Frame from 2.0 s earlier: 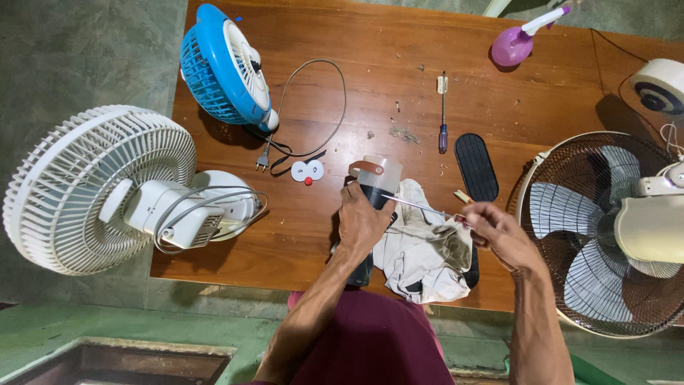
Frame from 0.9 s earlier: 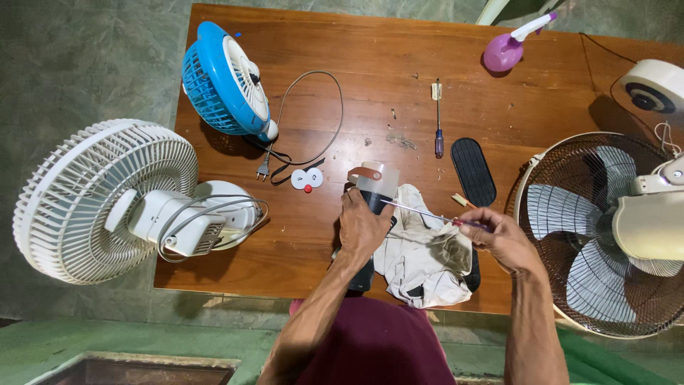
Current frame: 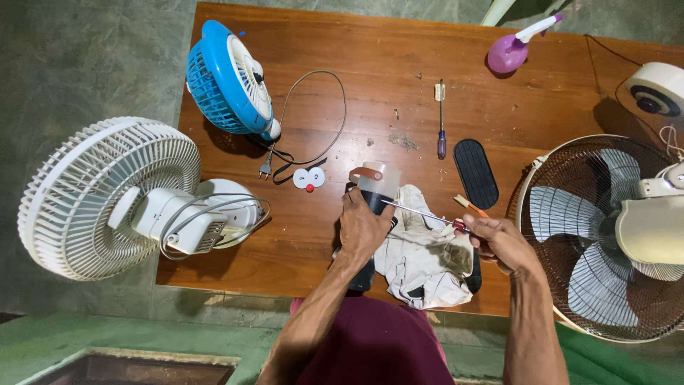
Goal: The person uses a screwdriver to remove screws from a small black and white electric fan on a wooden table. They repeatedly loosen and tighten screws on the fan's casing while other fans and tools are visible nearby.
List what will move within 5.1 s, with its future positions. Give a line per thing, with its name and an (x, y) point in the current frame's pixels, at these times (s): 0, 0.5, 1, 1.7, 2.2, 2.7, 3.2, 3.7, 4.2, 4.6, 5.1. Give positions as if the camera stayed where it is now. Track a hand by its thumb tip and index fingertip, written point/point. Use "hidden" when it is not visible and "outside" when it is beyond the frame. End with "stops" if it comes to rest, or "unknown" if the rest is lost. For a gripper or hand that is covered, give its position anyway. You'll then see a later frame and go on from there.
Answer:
right hand: (465, 216)/(474, 241) (467, 228)/(472, 234) (466, 216)/(472, 241) (465, 215)/(469, 238) (467, 230)/(465, 229) (467, 220)/(467, 238) (466, 226)/(461, 228) stops

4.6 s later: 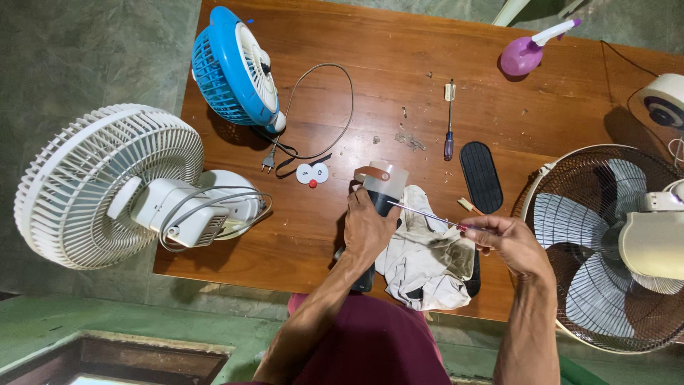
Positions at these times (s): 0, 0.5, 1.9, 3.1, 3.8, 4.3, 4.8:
small black and white fan with brown strap: (371, 219) (371, 220) (379, 218) (381, 211) (378, 218) (385, 212) (393, 230)
long screwdriver with red and blue handle: (445, 220) (445, 221) (458, 180) (458, 184) (455, 189) (450, 188) (471, 191)
left hand: (399, 208)/(365, 192) (399, 210)/(366, 192) (412, 256)/(395, 221) (399, 218)/(395, 222) (414, 201)/(417, 202) (402, 172)/(389, 173) (381, 181)/(354, 193)
right hand: (470, 233)/(467, 228) (470, 233)/(465, 230) (452, 202)/(436, 203) (440, 212)/(441, 209) (439, 214)/(432, 208) (449, 192)/(441, 196) (436, 210)/(447, 212)

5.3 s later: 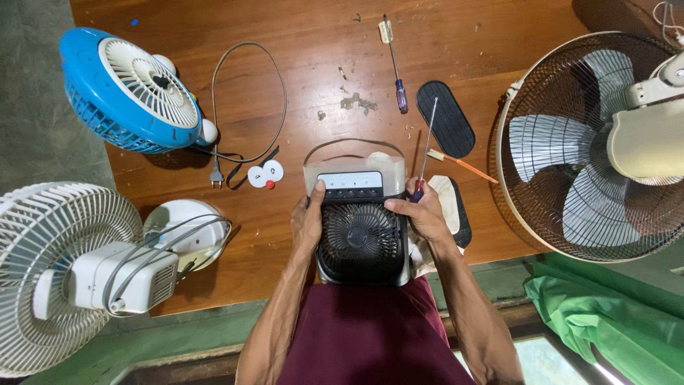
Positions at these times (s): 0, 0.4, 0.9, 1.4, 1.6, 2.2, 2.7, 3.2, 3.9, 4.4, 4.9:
small black and white fan with brown strap: (358, 221) (359, 225) (362, 230) (365, 230) (371, 231) (373, 232) (358, 233) (352, 239) (346, 231) (341, 208) (326, 209)
long screwdriver with red and blue handle: (424, 155) (427, 157) (427, 166) (428, 162) (427, 164) (409, 160) (428, 157) (422, 164) (378, 196) (372, 169) (378, 172)
left hand: (318, 184)/(316, 197) (324, 203)/(325, 182) (333, 212)/(329, 186) (325, 213)/(322, 184) (326, 218)/(329, 187) (361, 228)/(344, 193) (323, 213)/(316, 191) (312, 212)/(318, 197) (312, 189)/(331, 177) (308, 183)/(326, 173) (337, 200)/(298, 174)
right hand: (389, 204)/(411, 194) (397, 206)/(413, 192) (404, 202)/(415, 191) (412, 205)/(404, 181) (424, 207)/(408, 181) (423, 197)/(403, 180) (401, 203)/(420, 198) (385, 209)/(408, 203) (342, 249)/(371, 251) (343, 218)/(363, 220) (378, 207)/(391, 213)

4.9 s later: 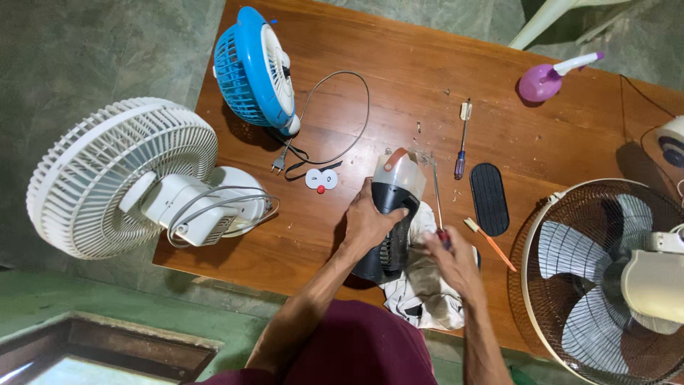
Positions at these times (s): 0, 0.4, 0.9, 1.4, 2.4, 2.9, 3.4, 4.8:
long screwdriver with red and blue handle: (439, 209) (453, 230) (455, 227) (459, 224) stops
right hand: (428, 236)/(435, 248) (475, 247)/(473, 244) (471, 246)/(478, 230) (479, 235)/(482, 226) (487, 237)/(481, 236) (487, 233)/(480, 228) (486, 229)/(478, 229) (485, 228)/(476, 232)

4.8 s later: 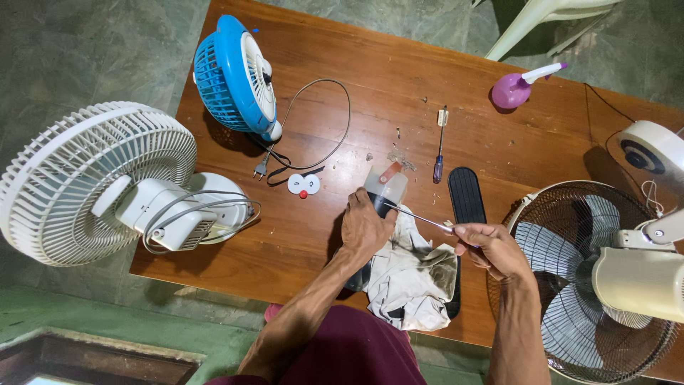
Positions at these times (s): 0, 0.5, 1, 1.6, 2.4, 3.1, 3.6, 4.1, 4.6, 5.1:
small black and white fan with brown strap: (373, 224) (361, 224) (350, 212) (347, 212) (352, 213) stops
long screwdriver with red and blue handle: (436, 225) (454, 221) (408, 220) (418, 227) (451, 240) (462, 234) (460, 226) (436, 244) (402, 262) (389, 261)
tiny metal screw: (434, 196) (434, 196) (434, 196) (434, 196) (434, 196) hidden hidden (384, 219) (352, 223) (339, 228)
left hand: (392, 212)/(364, 194) (372, 205)/(339, 187) (314, 173)/(327, 182) (301, 183)/(312, 187) (415, 234)/(413, 224) (439, 197)/(433, 196) (437, 199)/(430, 200) (381, 220)/(381, 221) (347, 217)/(353, 226) (335, 219)/(338, 228)
right hand: (461, 229)/(453, 233) (481, 233)/(468, 237) (400, 234)/(400, 238) (405, 241)/(402, 245) (441, 247)/(435, 247) (457, 246)/(449, 245) (465, 246)/(453, 243) (446, 266)/(450, 254) (420, 280)/(422, 271) (406, 277)/(408, 268)

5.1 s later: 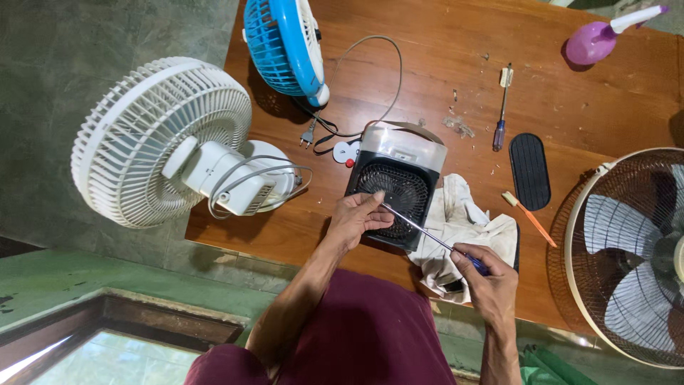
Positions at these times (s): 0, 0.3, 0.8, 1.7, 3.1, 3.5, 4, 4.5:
small black and white fan with brown strap: (393, 186) (393, 186) (393, 186) (399, 185) (418, 189) stops
long screwdriver with red and blue handle: (436, 240) (427, 238) (415, 237) (451, 224) (470, 237) (473, 238) (477, 234) (477, 231)
tiny metal screw: (383, 203) (372, 206) (357, 213) (395, 190) (407, 208) hidden hidden hidden
left hand: (379, 194)/(381, 204) (370, 197)/(374, 206) (354, 202)/(360, 213) (369, 199)/(362, 196) (405, 217)/(381, 199) (411, 221)/(385, 201) stops
right hand: (454, 258)/(456, 248) (446, 258)/(450, 247) (440, 252)/(446, 239) (479, 241)/(483, 235) (502, 257)/(509, 248) (502, 258)/(512, 244) (510, 248)/(512, 247) (512, 244)/(519, 237)

